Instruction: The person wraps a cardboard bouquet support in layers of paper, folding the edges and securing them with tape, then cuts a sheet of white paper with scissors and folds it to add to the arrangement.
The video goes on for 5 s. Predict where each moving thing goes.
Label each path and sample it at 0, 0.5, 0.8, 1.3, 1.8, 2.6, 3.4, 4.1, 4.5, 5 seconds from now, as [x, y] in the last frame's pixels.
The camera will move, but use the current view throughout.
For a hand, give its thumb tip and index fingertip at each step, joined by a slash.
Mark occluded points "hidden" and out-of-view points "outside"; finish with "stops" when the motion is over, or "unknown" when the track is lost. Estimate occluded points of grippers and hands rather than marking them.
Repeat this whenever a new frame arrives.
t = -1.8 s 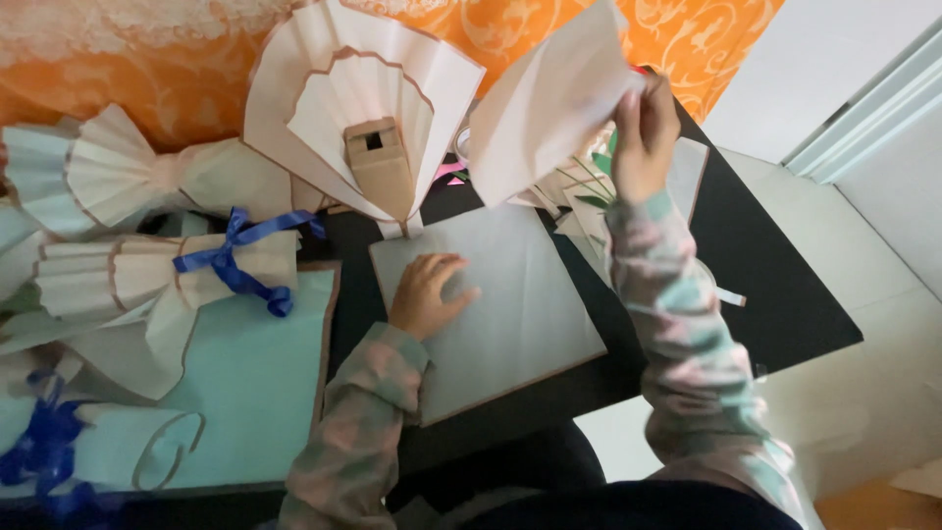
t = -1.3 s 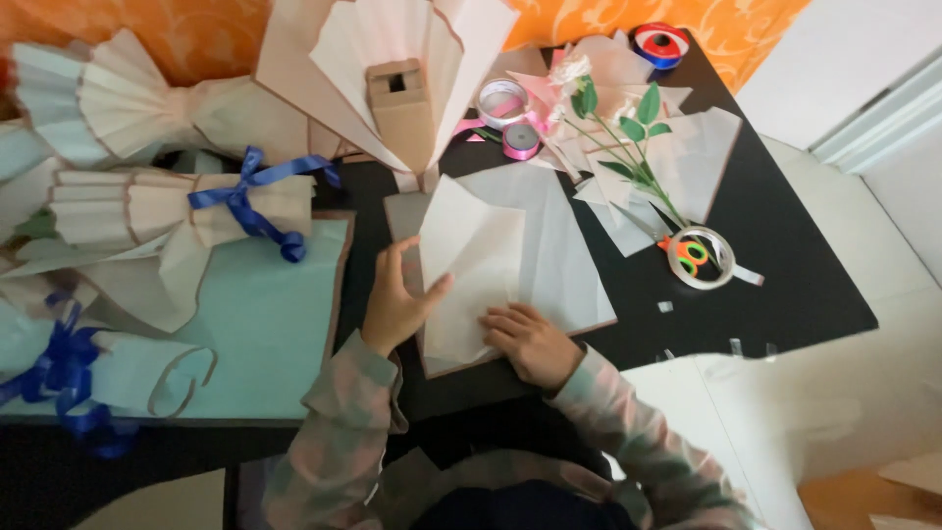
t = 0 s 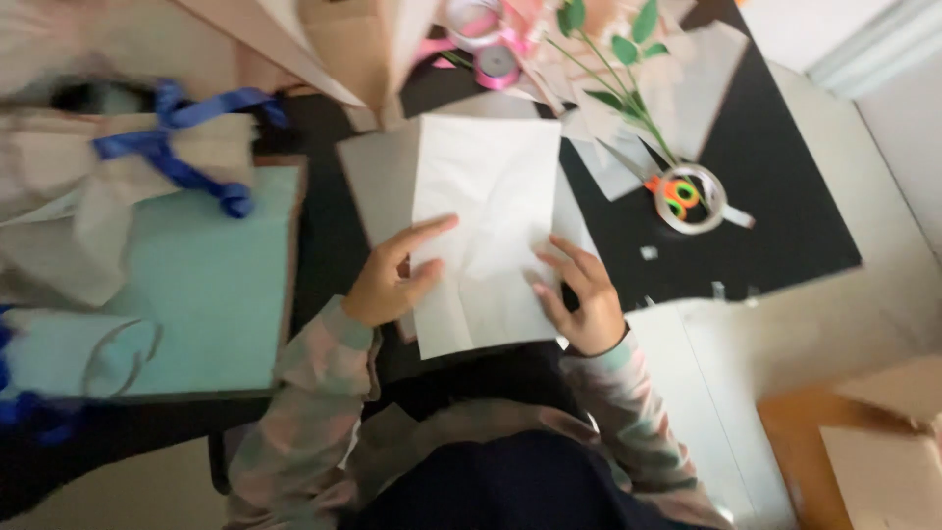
creased white paper sheet: [483, 233] [575, 229] [560, 242] [558, 252] [537, 242] [479, 288] [430, 240] [420, 250] [423, 240] [419, 233]
white tape roll with loose end: [689, 199] [697, 193] [724, 181] [748, 191] [726, 178] stops
orange-handled scissors: [659, 184] [659, 184] [659, 184] [660, 182] [663, 200] [513, 241] [487, 254] [520, 240] [530, 232] [564, 215]
left hand: [437, 262]/[451, 221] [521, 256]/[541, 213] [516, 259]/[532, 223] [516, 258]/[528, 232] [489, 241]/[506, 222] [495, 362]/[490, 325] [451, 306]/[413, 248] [401, 282]/[350, 250] [368, 287]/[344, 260] [377, 296]/[316, 265]
right hand: [538, 284]/[542, 258] [700, 234]/[705, 213] [726, 211]/[722, 201] [694, 198]/[683, 185] [670, 226]/[666, 200] [528, 268]/[518, 244] [512, 275]/[506, 261] [526, 265]/[531, 239] [528, 263]/[535, 240] [562, 246]/[578, 227]

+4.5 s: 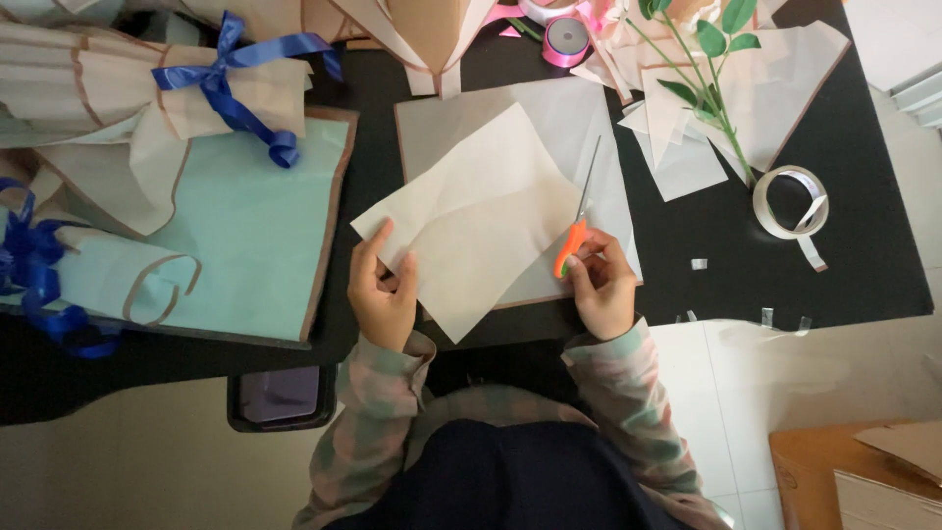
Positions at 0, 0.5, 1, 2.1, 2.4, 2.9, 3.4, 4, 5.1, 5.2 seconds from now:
creased white paper sheet: [468, 218] [465, 211] [496, 251] [586, 130] stops
smooth pinkish-white paper sheet: hidden hidden hidden outside outside outside [498, 65] [466, 168] [435, 143] [433, 146]
orange-handled scissors: [578, 225] [615, 213] [638, 188] stops
left hand: [407, 257]/[388, 226] [415, 267]/[360, 228] [439, 296]/[375, 256] [577, 210]/[587, 135] [578, 191]/[581, 112] [552, 70]/[541, 12] [460, 80]/[451, 106] [421, 171]/[428, 159] [410, 185]/[385, 151] [409, 184]/[375, 137]
right hand: [570, 256]/[581, 234] [607, 244]/[626, 226] [551, 277]/[550, 233] outside outside outside outside [526, 147]/[502, 151] [484, 185]/[480, 171] [486, 188]/[471, 166]

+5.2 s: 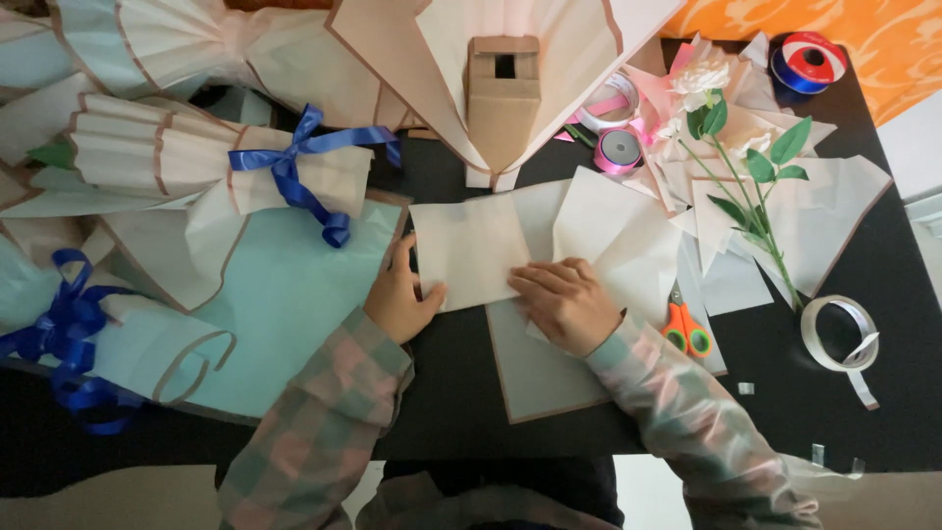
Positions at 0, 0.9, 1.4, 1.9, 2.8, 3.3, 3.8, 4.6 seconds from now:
smooth pinkish-white paper sheet: [471, 252] [553, 339] [576, 262] [572, 272] [610, 284] [600, 270] [600, 261] [615, 256]
left hand: [442, 287]/[414, 236] [540, 323]/[533, 265] [532, 252]/[535, 206] [563, 242]/[548, 209] [568, 228]/[563, 203] [554, 178]/[548, 180] [550, 188]/[541, 181] [552, 204]/[541, 174]
right hand: [522, 302]/[509, 281] [629, 271]/[633, 216] [642, 212]/[643, 150] [617, 226]/[616, 197] [668, 196]/[659, 191] [672, 182]/[678, 182] [681, 178]/[675, 190] [718, 160]/[699, 171]

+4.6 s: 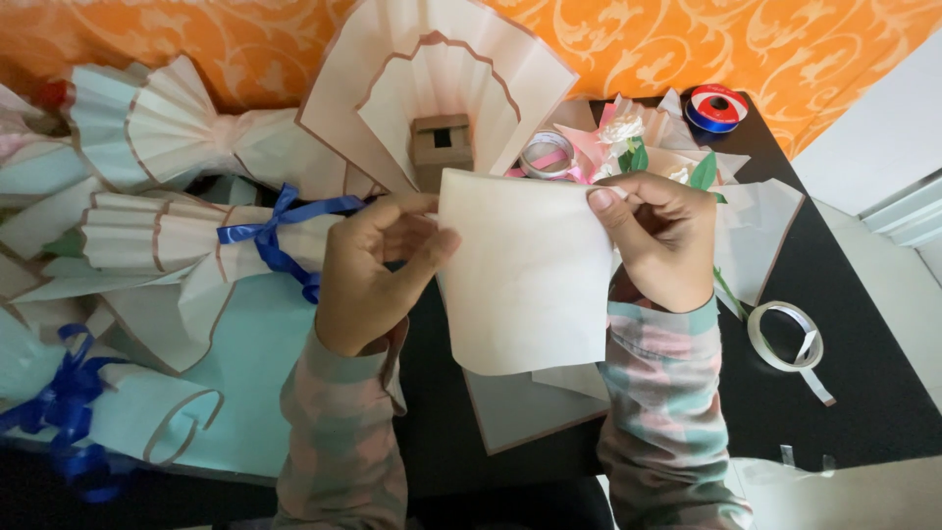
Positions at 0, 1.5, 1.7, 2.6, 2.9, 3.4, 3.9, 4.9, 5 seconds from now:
smooth pinkish-white paper sheet: [525, 272] [534, 265] [529, 276] [535, 273] [519, 271] [517, 266] [491, 245] [514, 277] [510, 265]
left hand: [457, 233]/[453, 213] [456, 223]/[457, 230] [455, 218]/[457, 228] [444, 231]/[437, 196] [423, 212]/[422, 189] [420, 210]/[418, 184] [393, 198]/[384, 179] [486, 242]/[472, 246] [477, 234]/[463, 244]
right hand: [599, 189]/[587, 199] [608, 187]/[611, 195] [609, 189]/[614, 198] [624, 183]/[633, 193] [609, 186]/[615, 188] [605, 190]/[616, 181] [579, 215]/[592, 164] [548, 246]/[543, 195] [550, 245]/[544, 195]

